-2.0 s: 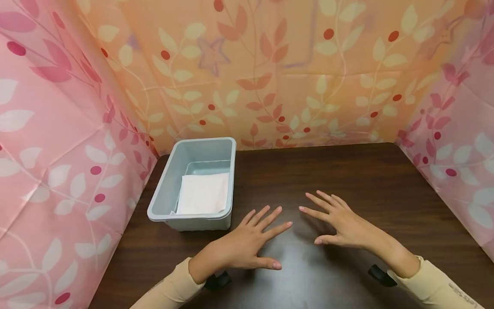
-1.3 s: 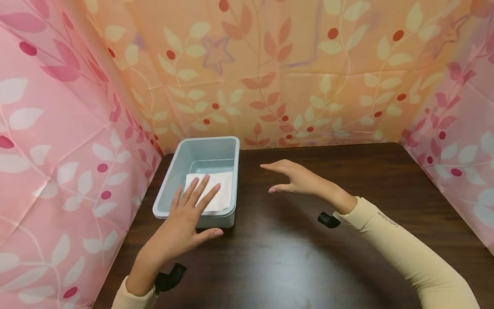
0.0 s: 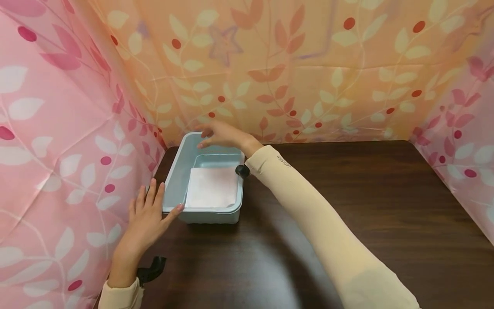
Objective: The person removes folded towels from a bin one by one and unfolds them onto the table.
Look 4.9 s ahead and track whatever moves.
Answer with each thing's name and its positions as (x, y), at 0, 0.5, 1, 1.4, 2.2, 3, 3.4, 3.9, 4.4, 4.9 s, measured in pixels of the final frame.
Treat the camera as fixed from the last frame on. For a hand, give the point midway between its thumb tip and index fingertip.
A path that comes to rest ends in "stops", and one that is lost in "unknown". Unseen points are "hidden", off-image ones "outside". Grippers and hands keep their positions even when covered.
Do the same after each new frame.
white towel: (212, 187) (212, 187) (212, 187) (212, 187) (212, 187) (209, 188) (207, 186) (207, 177) (203, 165) (221, 145)
right hand: (193, 138) (188, 138) (188, 154) (188, 160) (189, 166) (190, 169) (186, 167) (182, 154) (175, 140) (196, 109)

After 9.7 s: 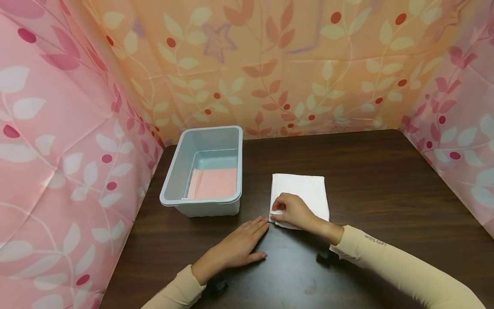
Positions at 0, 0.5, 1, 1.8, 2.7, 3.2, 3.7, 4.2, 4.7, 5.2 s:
white towel: (299, 200) (300, 200) (299, 202) (297, 204) (308, 193) (308, 194) (307, 192) (303, 183) (295, 180) (288, 185)
right hand: (271, 216) (272, 215) (272, 210) (282, 190) (343, 166) (339, 167) (333, 161) (312, 140) (282, 129) (267, 136)

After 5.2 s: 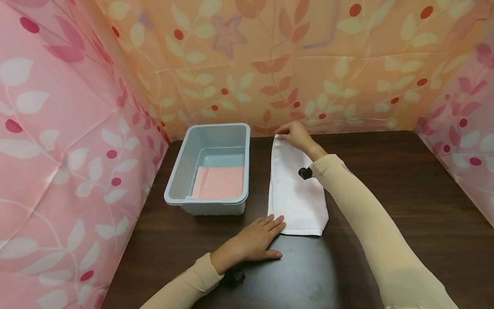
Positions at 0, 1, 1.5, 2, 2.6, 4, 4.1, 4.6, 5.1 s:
white towel: (297, 187) (292, 197) stops
right hand: (276, 135) (267, 149) (267, 143) (270, 149) (271, 215) (274, 237) (274, 238) (282, 221) (296, 206)

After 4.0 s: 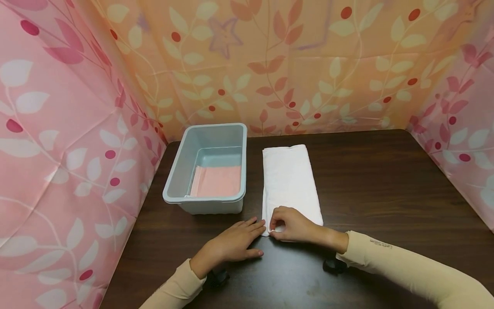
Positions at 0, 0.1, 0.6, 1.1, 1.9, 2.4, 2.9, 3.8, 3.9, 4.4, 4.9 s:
white towel: (290, 192) (290, 192) (291, 192) (291, 192) (297, 190) (303, 192) stops
right hand: (271, 234) (271, 235) (278, 218) (292, 203) (344, 188) (360, 203) (363, 210) (345, 184) (338, 177) (300, 142) (292, 141)

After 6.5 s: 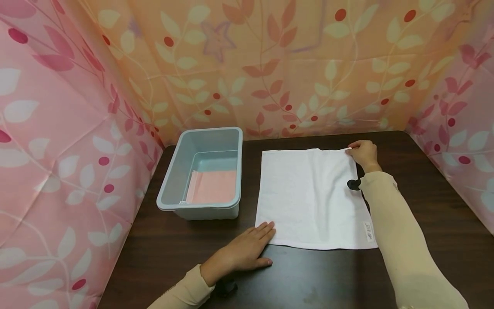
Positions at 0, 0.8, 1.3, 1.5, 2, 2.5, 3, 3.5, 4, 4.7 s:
white towel: (313, 197) (314, 197) (311, 195) (309, 194) (305, 192) (305, 190) stops
right hand: (348, 149) (328, 160) (323, 165) unknown

